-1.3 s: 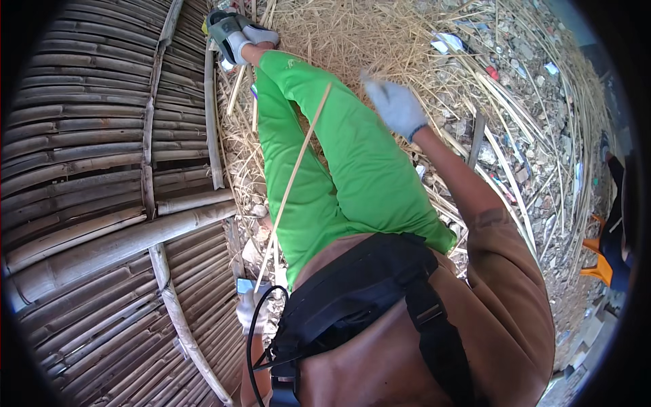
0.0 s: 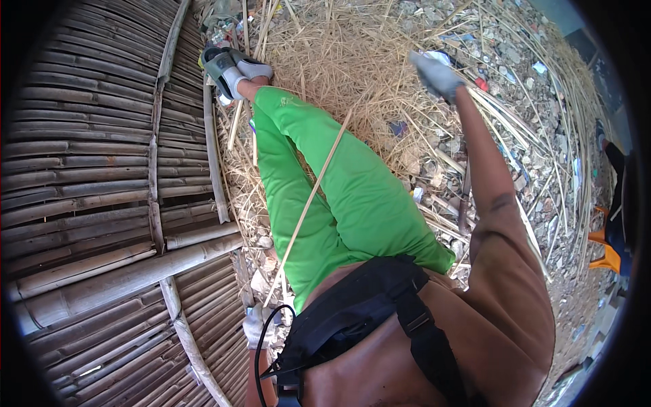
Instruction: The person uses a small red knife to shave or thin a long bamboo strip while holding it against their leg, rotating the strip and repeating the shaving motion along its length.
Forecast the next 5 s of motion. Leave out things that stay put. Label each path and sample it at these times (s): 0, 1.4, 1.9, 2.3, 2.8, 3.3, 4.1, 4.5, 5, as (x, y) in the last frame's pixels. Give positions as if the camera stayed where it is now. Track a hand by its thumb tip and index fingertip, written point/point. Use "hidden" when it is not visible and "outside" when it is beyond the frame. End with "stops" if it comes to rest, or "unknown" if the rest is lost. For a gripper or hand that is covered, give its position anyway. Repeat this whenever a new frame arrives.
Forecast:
long thin bamboo strip: (308, 203) (322, 212) (353, 156) (314, 84) (212, 81) (281, 114) (291, 132) (304, 143) (320, 154)
small red knife: hidden (393, 115) (392, 117) (413, 44) (393, 137) (426, 163) (442, 178) (454, 177) (454, 187)
left hand: (265, 309)/(263, 306) (364, 175)/(364, 142) (360, 161)/(350, 140) (313, 118)/(318, 116) (177, 74)/(186, 59) (348, 139)/(344, 127) (281, 131)/(281, 115) (254, 133)/(257, 118) (234, 133)/(240, 119)
right hand: (411, 58)/(420, 78) (374, 119)/(385, 128) (373, 118)/(378, 127) (384, 45)/(381, 52) (369, 153)/(386, 145) (402, 179)/(405, 171) (424, 192)/(421, 193) (437, 202)/(440, 192) (446, 202)/(442, 206)

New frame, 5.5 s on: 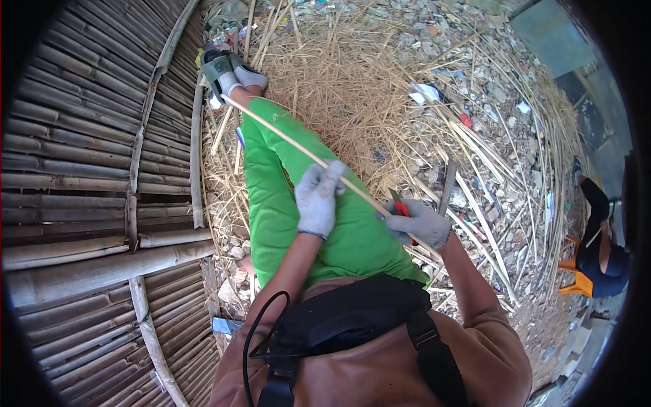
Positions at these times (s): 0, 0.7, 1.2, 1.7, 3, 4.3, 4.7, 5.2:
long thin bamboo strip: (334, 173) (323, 170) (315, 163) (325, 190) (316, 190) (266, 114) (252, 108) (325, 195)
small red knife: (401, 208) (415, 213) (426, 202) (413, 135) (337, 174) (349, 209) (357, 219) (341, 181)
left hand: (337, 164)/(336, 166) (306, 158)/(316, 154) (269, 143)/(258, 116) (311, 223)/(315, 226) (282, 273)/(291, 272) (285, 139)/(291, 133) (252, 107)/(262, 101) (322, 201)/(330, 208)
right hand: (388, 221)/(385, 223) (405, 224)/(399, 231) (415, 215)/(409, 222) (398, 136)/(406, 132) (327, 177)/(348, 179) (327, 217)/(333, 225) (345, 230)/(344, 222) (330, 186)/(348, 188)

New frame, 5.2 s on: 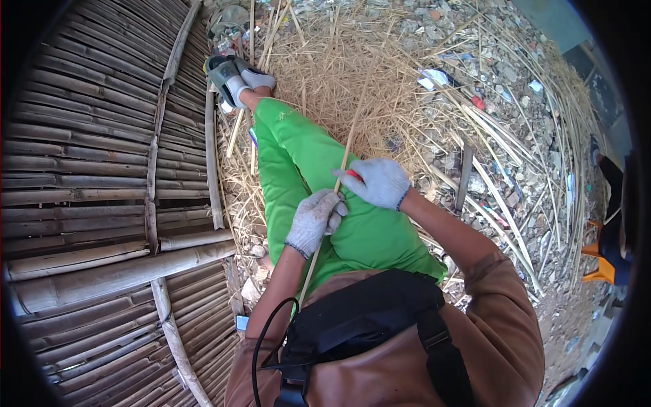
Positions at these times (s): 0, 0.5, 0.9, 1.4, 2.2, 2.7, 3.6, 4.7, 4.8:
long thin bamboo strip: (337, 188) (339, 190) (353, 193) (343, 185) (330, 191) (326, 211) (329, 195) stops
small red knife: (352, 174) (360, 162) (360, 163) (360, 164) (349, 168) stops
left hand: (334, 195)/(343, 202) (336, 202)/(343, 207) (346, 209)/(352, 217) (339, 199)/(344, 210) (321, 220)/(321, 227) (309, 264)/(313, 271) (313, 255)/(321, 262) (309, 249)/(316, 256) (309, 254)/(316, 262)
right hand: (340, 179)/(360, 180) (352, 165)/(369, 169) (427, 111)/(434, 119) (357, 170)/(367, 166) (337, 170)/(360, 178) (339, 173)/(363, 180) stops

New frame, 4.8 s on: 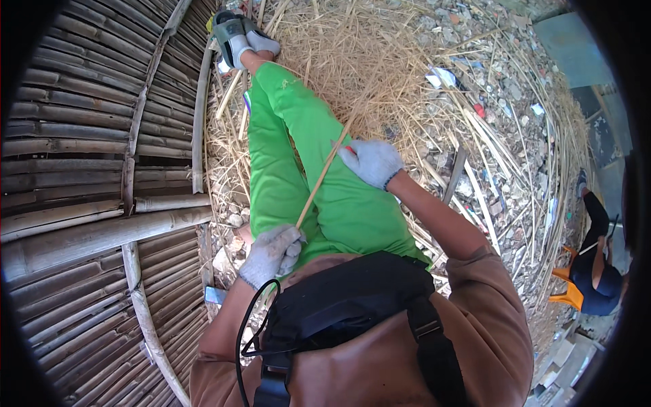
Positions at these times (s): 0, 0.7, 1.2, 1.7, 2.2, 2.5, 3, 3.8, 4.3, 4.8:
long thin bamboo strip: (324, 171) (329, 153) (321, 173) (327, 162) (326, 163) (328, 155) (324, 170) (329, 159) (320, 177) (328, 163)
left hand: (296, 230)/(302, 238) (310, 193)/(313, 203) (288, 239)/(292, 245) (308, 197)/(311, 212) (284, 247)/(282, 242) (303, 199)/(302, 197) (283, 241)/(285, 238) (301, 211)/(298, 208) (281, 250)/(281, 247) (297, 213)/(301, 219)

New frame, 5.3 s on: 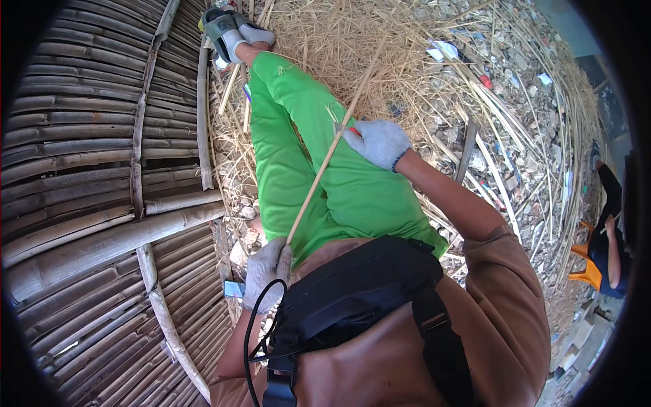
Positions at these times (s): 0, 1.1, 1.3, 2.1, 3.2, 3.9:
left hand: (288, 245)/(288, 239) (283, 244)/(281, 243) (302, 200)/(300, 203) (274, 257)/(272, 249) (274, 249)/(272, 247) (278, 242)/(276, 243)

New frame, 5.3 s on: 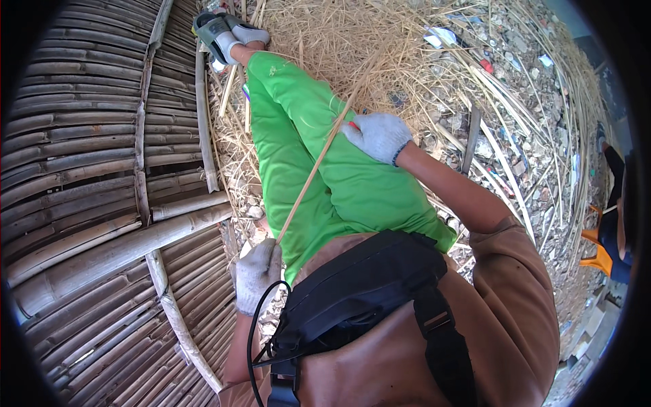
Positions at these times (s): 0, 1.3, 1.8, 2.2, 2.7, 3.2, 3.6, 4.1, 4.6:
long thin bamboo strip: (321, 158) (344, 111) (348, 107) (353, 108) (363, 99) (366, 101) (396, 122) (347, 90) (330, 34)
small red knife: (351, 125) (366, 101) (356, 122) (359, 120) (386, 87) (382, 95) (423, 113) (484, 148) (484, 148)
left hand: (278, 247)/(276, 246) (301, 225)/(305, 225) (304, 224)/(303, 220) (307, 223)/(309, 222) (312, 219)/(320, 223) (311, 215)/(324, 222) (329, 210)/(335, 219) (307, 127)/(311, 109) (295, 41)/(296, 32)
right hand: (342, 129)/(362, 135) (357, 107)/(378, 110) (350, 115)/(377, 124) (352, 115)/(377, 123) (369, 92)/(392, 105) (384, 90)/(398, 98) (412, 113)/(420, 131) (501, 215)/(467, 207) (442, 133)/(416, 121)

